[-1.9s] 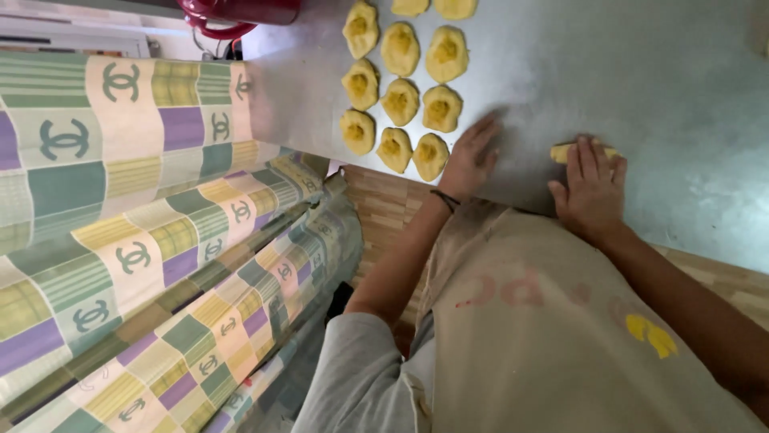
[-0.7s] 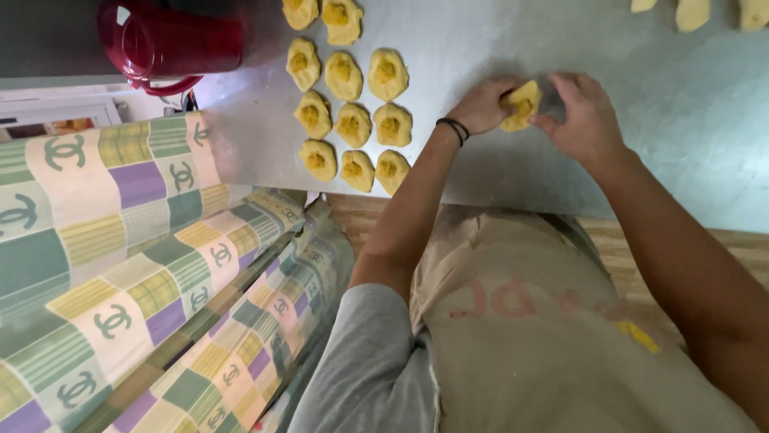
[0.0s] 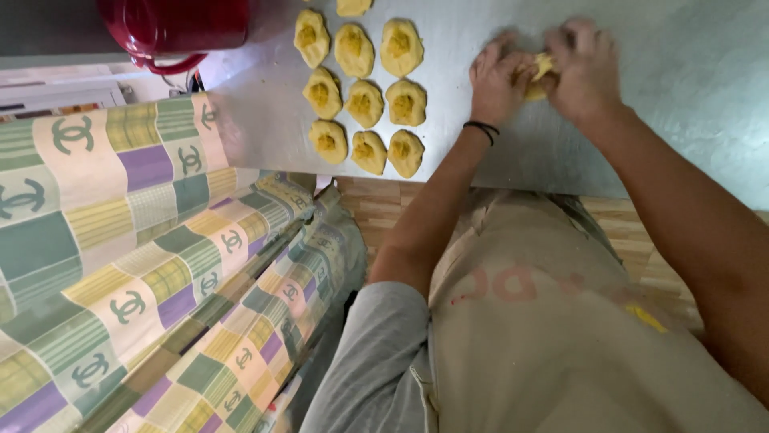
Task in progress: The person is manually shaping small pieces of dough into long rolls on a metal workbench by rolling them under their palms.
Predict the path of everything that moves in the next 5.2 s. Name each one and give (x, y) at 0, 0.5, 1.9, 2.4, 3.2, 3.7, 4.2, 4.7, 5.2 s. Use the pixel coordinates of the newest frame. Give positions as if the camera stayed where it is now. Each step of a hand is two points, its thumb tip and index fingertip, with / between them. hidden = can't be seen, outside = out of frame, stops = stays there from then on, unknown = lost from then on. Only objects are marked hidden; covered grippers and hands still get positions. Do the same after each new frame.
yellow dough piece: (540, 76) (544, 74) (545, 93) (520, 124) (639, 46) hidden hidden hidden hidden
yellow dough piece: (400, 47) (400, 47) (400, 47) (400, 47) (508, 84) (551, 73) (544, 94) (543, 102) (553, 78)
left hand: (536, 67)/(531, 48) (527, 96)/(543, 58) (531, 100)/(548, 64) (460, 68)/(462, 46) (511, 85)/(514, 46) (545, 80)/(549, 60) (536, 84)/(544, 36) (540, 95)/(547, 56) (534, 108)/(546, 71)
right hand: (551, 77)/(554, 35) (541, 92)/(558, 70) (537, 99)/(557, 78) (506, 131)/(515, 102) (643, 69)/(661, 30) (549, 76)/(570, 29) (553, 92)/(558, 59) (541, 93)/(561, 58) (533, 101)/(569, 77)

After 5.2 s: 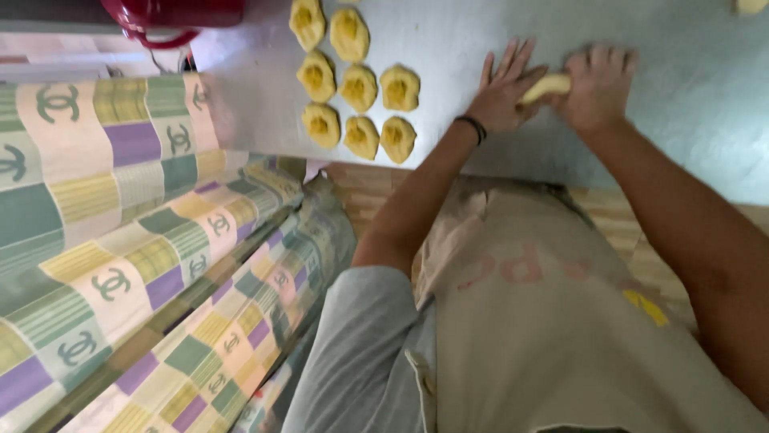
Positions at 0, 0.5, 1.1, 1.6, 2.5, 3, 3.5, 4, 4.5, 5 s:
yellow dough piece: (549, 87) (543, 115) (533, 119) hidden hidden hidden hidden hidden hidden hidden
yellow dough piece: (399, 88) (399, 88) (399, 88) (401, 105) (528, 81) (518, 85) (519, 75) (514, 95) (513, 120) (517, 118)
left hand: (531, 116)/(543, 81) (538, 114)/(547, 76) (529, 136)/(537, 89) (405, 102)/(395, 84) (531, 83)/(535, 71) (517, 102)/(523, 66) (510, 110)/(522, 76) (515, 107)/(511, 62) (517, 123)/(521, 90) (519, 131)/(526, 99)
right hand: (530, 108)/(564, 86) (539, 116)/(559, 96) (528, 101)/(543, 78) unknown

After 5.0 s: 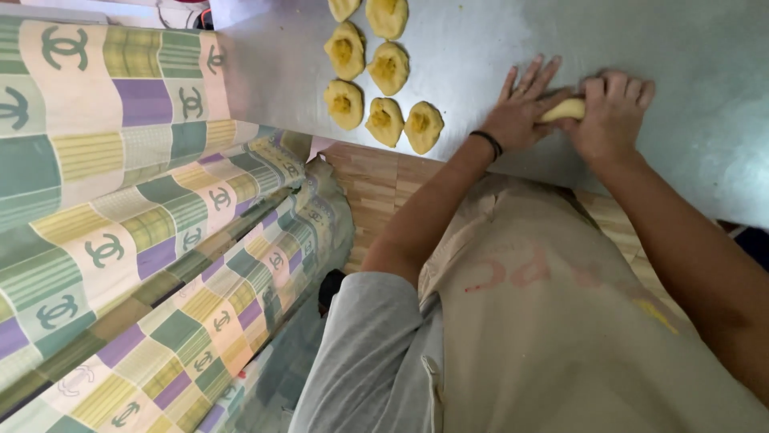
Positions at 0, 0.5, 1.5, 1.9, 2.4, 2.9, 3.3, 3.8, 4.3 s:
yellow dough piece: (566, 111) (558, 128) outside hidden hidden hidden hidden hidden hidden
yellow dough piece: (423, 126) (424, 109) (768, 210) (645, 169) (596, 98) (590, 92) (623, 71) (609, 102) (625, 107)
left hand: (556, 125)/(570, 92) (447, 124)/(449, 99) (607, 128)/(609, 108) (561, 119)/(562, 104) (558, 78)/(570, 66) (560, 97)/(585, 57) (551, 93)/(572, 53) (537, 98)/(568, 54) (559, 118)/(576, 83)
right hand: (555, 128)/(583, 93) (522, 148)/(535, 114) outside outside (558, 103)/(586, 60) (570, 101)/(593, 78) (572, 73)/(591, 58) (551, 99)/(575, 79) (568, 106)/(594, 89)

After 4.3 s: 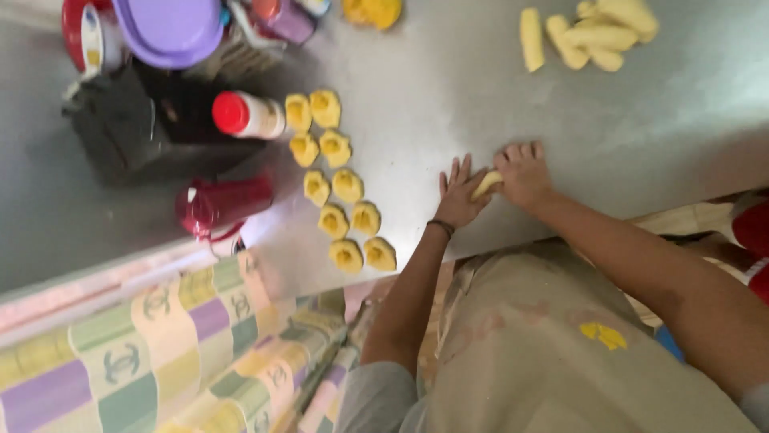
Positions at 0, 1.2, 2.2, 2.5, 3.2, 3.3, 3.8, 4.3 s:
yellow dough piece: (488, 183) (472, 205) (599, 36) hidden hidden hidden hidden hidden
yellow dough piece: (324, 108) hidden (322, 102) (471, 173) (476, 181) (475, 171) (476, 184) (476, 191)
left hand: (488, 199)/(484, 172) (479, 215)/(463, 186) (342, 112)/(330, 105) (470, 172)/(474, 160) (481, 190)/(472, 156) (477, 184)/(475, 157) (481, 184)/(469, 152) (482, 189)/(468, 160)
right hand: (487, 189)/(497, 170) (466, 200)/(468, 176) (593, 54)/(604, 27) (525, 130)/(524, 107) (483, 185)/(485, 162) (483, 179)/(488, 155) (484, 182)/(487, 164) (485, 185)/(483, 165)

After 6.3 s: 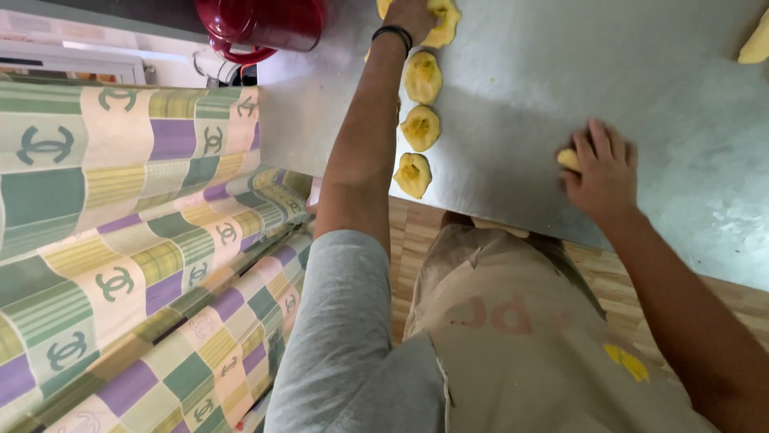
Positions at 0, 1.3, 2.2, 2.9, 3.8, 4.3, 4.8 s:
yellow dough piece: (440, 22) (573, 131) (560, 141) (556, 129) (555, 158) (552, 156) (553, 130)
left hand: (441, 17)/(428, 8) (564, 138)/(574, 116) (553, 135)/(556, 94) (546, 147)/(559, 106) (544, 161)/(562, 125) (545, 172)/(556, 126) (438, 48)/(430, 48)
right hand: (572, 161)/(586, 127) (571, 139)/(600, 116) (564, 139)/(583, 110) (547, 145)/(568, 135) (553, 156)/(573, 143) (540, 165)/(560, 137) (527, 95)/(554, 61)

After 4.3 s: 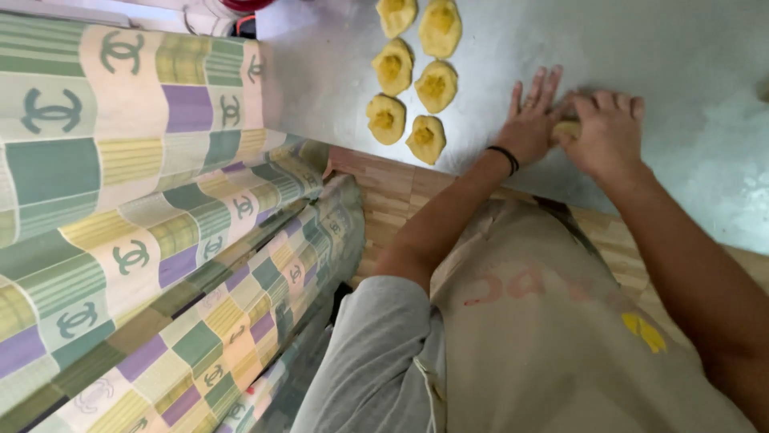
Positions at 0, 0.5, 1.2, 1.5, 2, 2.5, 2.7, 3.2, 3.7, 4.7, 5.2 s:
yellow dough piece: (568, 130) (576, 101) hidden hidden hidden hidden hidden hidden hidden hidden hidden
yellow dough piece: (440, 28) (440, 34) (598, 121) (600, 125) (593, 116) (595, 135) (595, 137) (592, 134) (586, 148) (594, 112) hidden
yellow dough piece: (436, 87) (436, 87) (436, 87) (436, 87) (436, 87) (436, 87) (436, 87) (436, 87) (436, 87) (439, 95) (570, 153)
left hand: (558, 147)/(572, 99) (450, 13)/(441, 13) (593, 117)/(603, 107) (591, 117)/(606, 107) (570, 127)/(592, 89) (565, 141)/(591, 104) (566, 145)/(589, 102) (568, 144)/(589, 105) (572, 155)/(594, 122) (432, 96)/(445, 62) (567, 142)/(582, 124)
right hand: (555, 139)/(577, 109) (547, 63)/(576, 26) (680, 117)/(702, 92) (593, 117)/(619, 75) (581, 139)/(600, 112) (577, 139)/(607, 115) (578, 139)/(608, 118) (578, 149)/(597, 133) (576, 159)/(595, 140) (592, 54)/(624, 24) unknown

